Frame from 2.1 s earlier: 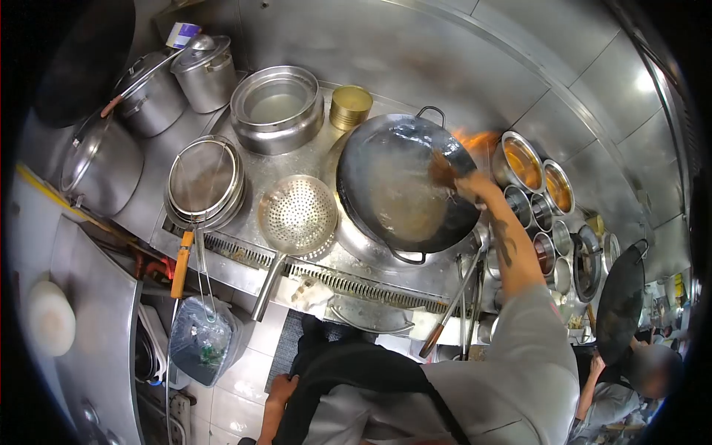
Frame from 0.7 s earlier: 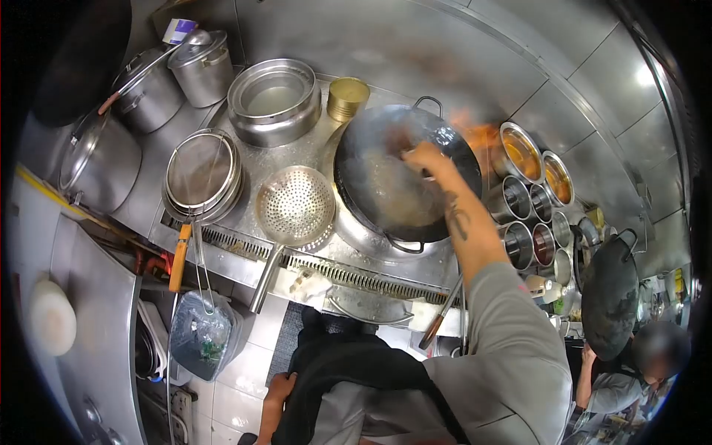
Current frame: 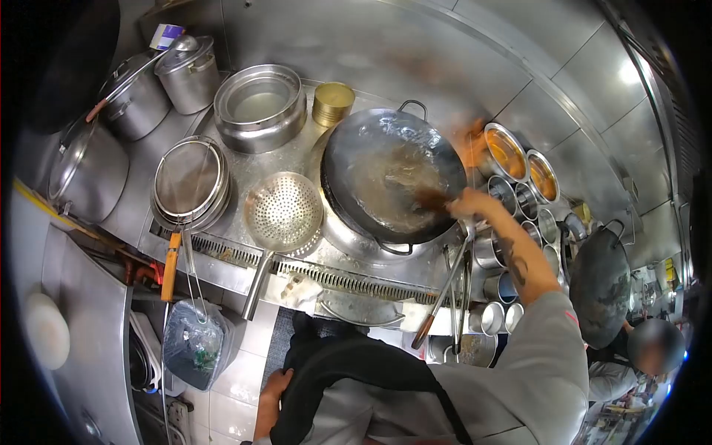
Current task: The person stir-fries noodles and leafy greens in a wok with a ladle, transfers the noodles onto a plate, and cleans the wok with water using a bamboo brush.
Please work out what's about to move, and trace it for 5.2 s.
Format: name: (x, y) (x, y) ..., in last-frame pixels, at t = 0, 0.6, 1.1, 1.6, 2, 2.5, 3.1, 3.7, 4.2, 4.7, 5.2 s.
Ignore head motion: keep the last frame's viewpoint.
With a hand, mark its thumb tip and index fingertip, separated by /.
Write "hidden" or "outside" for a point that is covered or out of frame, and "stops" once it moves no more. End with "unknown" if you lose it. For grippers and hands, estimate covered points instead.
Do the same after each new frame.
bamboo wok brush: (438, 201) (374, 165) (405, 197) (446, 176) (404, 140) (400, 170) (441, 171) (440, 221) (507, 222) (425, 300) (457, 299)
white cloth: (298, 290) (298, 290) (298, 290) (298, 290) (298, 290) (298, 290) (298, 290) (305, 291) (290, 283) (338, 286) (366, 233)
left hand: (292, 370)/(285, 373) (292, 375)/(285, 378) (293, 372)/(286, 375) (296, 371)/(290, 374) (294, 378)/(286, 382) (296, 370)/(287, 374) (295, 376)/(285, 379) (317, 315)/(296, 284) (305, 298)/(305, 280) (342, 268)/(369, 281) (391, 234)/(392, 236)
right hand: (447, 206)/(461, 209) (377, 178)/(390, 181) (418, 206)/(427, 201) (443, 188)/(456, 193) (404, 152)/(415, 159) (404, 179)/(416, 183) (442, 178)/(452, 182) (450, 229)/(461, 231) (504, 254)/(504, 247) (434, 302)/(421, 307) (466, 309)/(448, 310)

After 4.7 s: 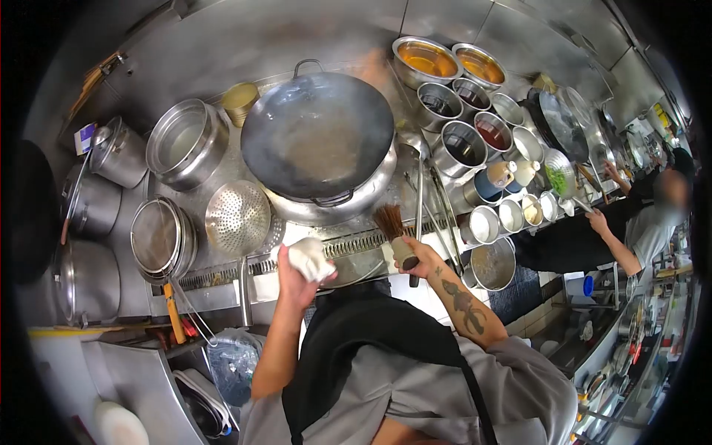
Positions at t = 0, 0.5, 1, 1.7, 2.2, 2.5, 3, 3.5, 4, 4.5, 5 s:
black two-handled wok: (317, 136) (317, 138) (314, 157) (330, 162) (336, 151) (351, 146) (342, 138) (314, 158) (320, 136) stops
bamboo wok brush: (396, 236) (419, 222) (436, 197) (338, 201) (327, 155) (377, 122) (349, 192) (423, 101) outside (318, 33) (302, 147)
white cloth: (308, 259) (317, 199) (296, 234) (286, 241) (279, 218) (295, 194) (263, 199) (258, 236) (321, 204) (330, 207) (337, 206)
left hand: (280, 244)/(315, 243) (326, 190)/(329, 191) (317, 237)/(314, 231) (336, 244)/(329, 242) (339, 223)/(326, 219) (362, 210)/(334, 206) (326, 210)/(297, 196) (281, 233)/(282, 233) (325, 196)/(329, 198) (328, 196)/(324, 195) (332, 195)/(330, 197)
right hand: (406, 234)/(396, 244) (432, 229)/(417, 237) (453, 216)/(435, 220) (365, 240)/(365, 225) (337, 183)/(339, 179) (369, 113)/(367, 120) (381, 234)/(371, 210) (446, 137)/(451, 115) outside (324, 43)/(325, 45) (328, 152)/(326, 137)

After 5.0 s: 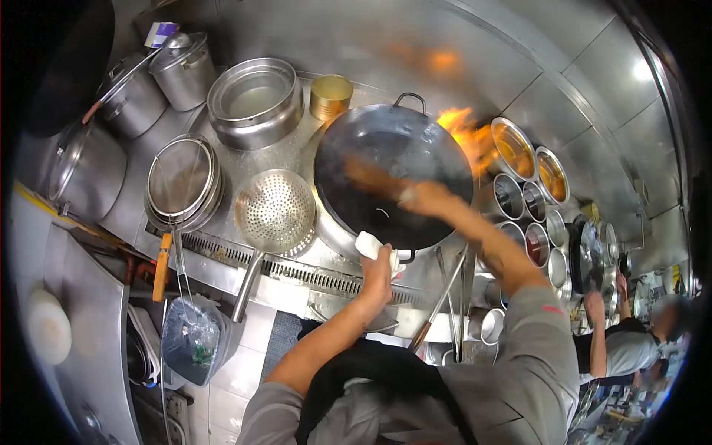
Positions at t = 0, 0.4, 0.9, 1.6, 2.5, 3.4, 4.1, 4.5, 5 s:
bamboo wok brush: (380, 182) (354, 183) (376, 167) (425, 182) (414, 139) (448, 278) (424, 294) stops
white cloth: (375, 248) (373, 247) (373, 247) (375, 248) (376, 247) (297, 298) (298, 299) (297, 306) hidden
left hand: (389, 246)/(384, 246) (388, 246)/(385, 242) (389, 244)/(385, 240) (389, 245)/(386, 243) (388, 245)/(388, 245) (304, 314)/(291, 295) (296, 310)/(286, 285) (298, 317)/(283, 288) (381, 383)/(392, 370)
right hand: (405, 202)/(407, 184) (378, 207)/(382, 199) (394, 193)/(400, 186) (440, 198)/(441, 184) (418, 159)/(426, 163) (444, 300)/(444, 292) (413, 360)/(427, 347) (385, 417)/(397, 407) outside

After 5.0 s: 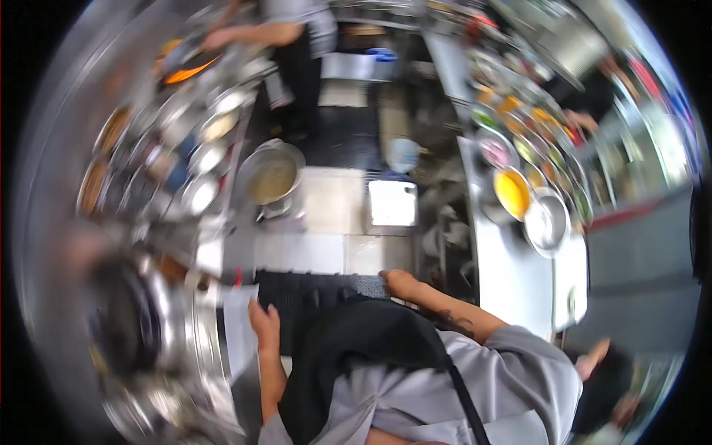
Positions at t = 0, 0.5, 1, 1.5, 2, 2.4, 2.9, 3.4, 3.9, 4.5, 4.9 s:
left hand: (270, 307)/(254, 298) (258, 269)/(236, 267) (255, 272)/(238, 274) (279, 285)/(271, 278) (303, 316)/(301, 311) (330, 315)/(328, 310) (391, 315)/(395, 308) (389, 325)/(394, 321) (382, 332)/(387, 330) (429, 271)/(438, 256) (434, 268)/(442, 252)
right hand: (384, 286)/(382, 277) (394, 316)/(397, 307) (382, 325)/(386, 319) (370, 302)/(376, 294) (394, 325)/(380, 315) (431, 355)/(413, 336) (313, 365)/(294, 341) (279, 329)/(284, 302) (313, 353)/(307, 313) (379, 354)/(377, 324) (377, 346)/(377, 319)

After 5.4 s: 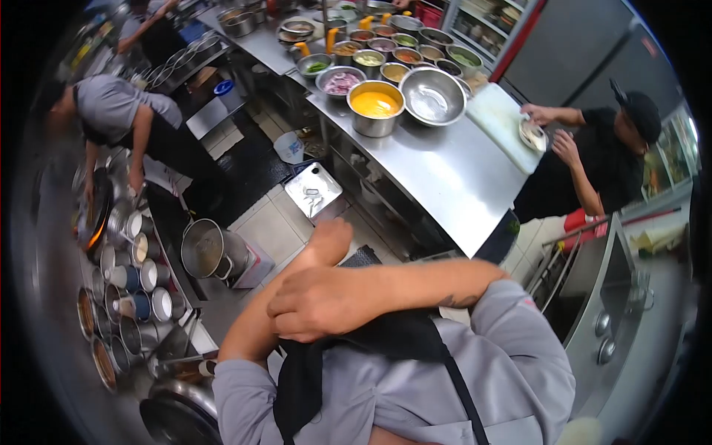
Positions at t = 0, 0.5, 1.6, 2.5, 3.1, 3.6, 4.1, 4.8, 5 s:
left hand: (343, 239)/(344, 236) (320, 274)/(318, 273) (322, 281)/(320, 279) (323, 288)/(323, 289) (324, 307)/(323, 304) (322, 334)/(325, 339) (339, 343)/(349, 346) (323, 314)/(317, 315) (332, 291)/(325, 297)
right hand: (300, 338)/(297, 325) (301, 413)/(266, 404) (305, 429)/(246, 409) (312, 387)/(219, 356) (321, 312)/(285, 289) (425, 277)/(427, 273) (419, 266)/(422, 265) (410, 278)/(411, 278) (408, 295)/(411, 298)

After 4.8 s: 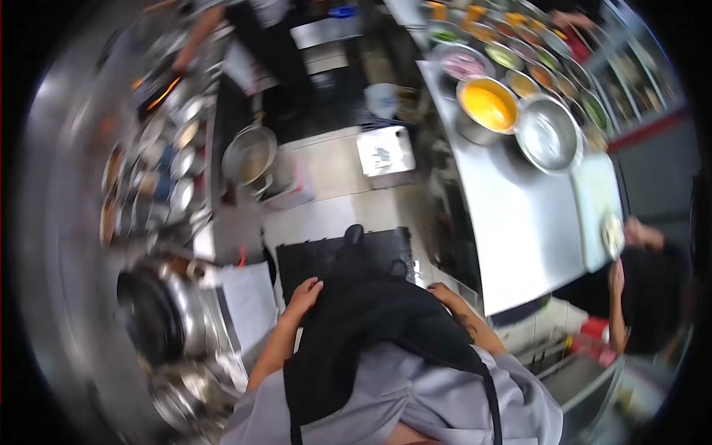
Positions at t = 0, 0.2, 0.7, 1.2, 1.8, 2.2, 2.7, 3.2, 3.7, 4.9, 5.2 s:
small wooden stool: hidden hidden hidden hidden hidden hidden (445, 222) (442, 231) (391, 265) hidden hidden
left hand: (322, 283)/(317, 278) (343, 266)/(335, 264) (335, 257)/(347, 252) (355, 278)/(345, 281) (324, 276)/(320, 274) (314, 286)/(312, 279) (330, 261)/(327, 250) (366, 264)/(369, 256) (357, 316)/(355, 319) (388, 275)/(389, 275) (396, 257)/(400, 250)
right hand: (424, 292)/(425, 291) (412, 306)/(413, 308) (395, 316)/(394, 325) (418, 334)/(410, 344) (390, 338)/(391, 343) (396, 351)/(395, 352) (450, 229)/(444, 224) (443, 242)/(442, 238) (404, 277)/(405, 274) (419, 242)/(424, 240) (480, 256)/(486, 249)

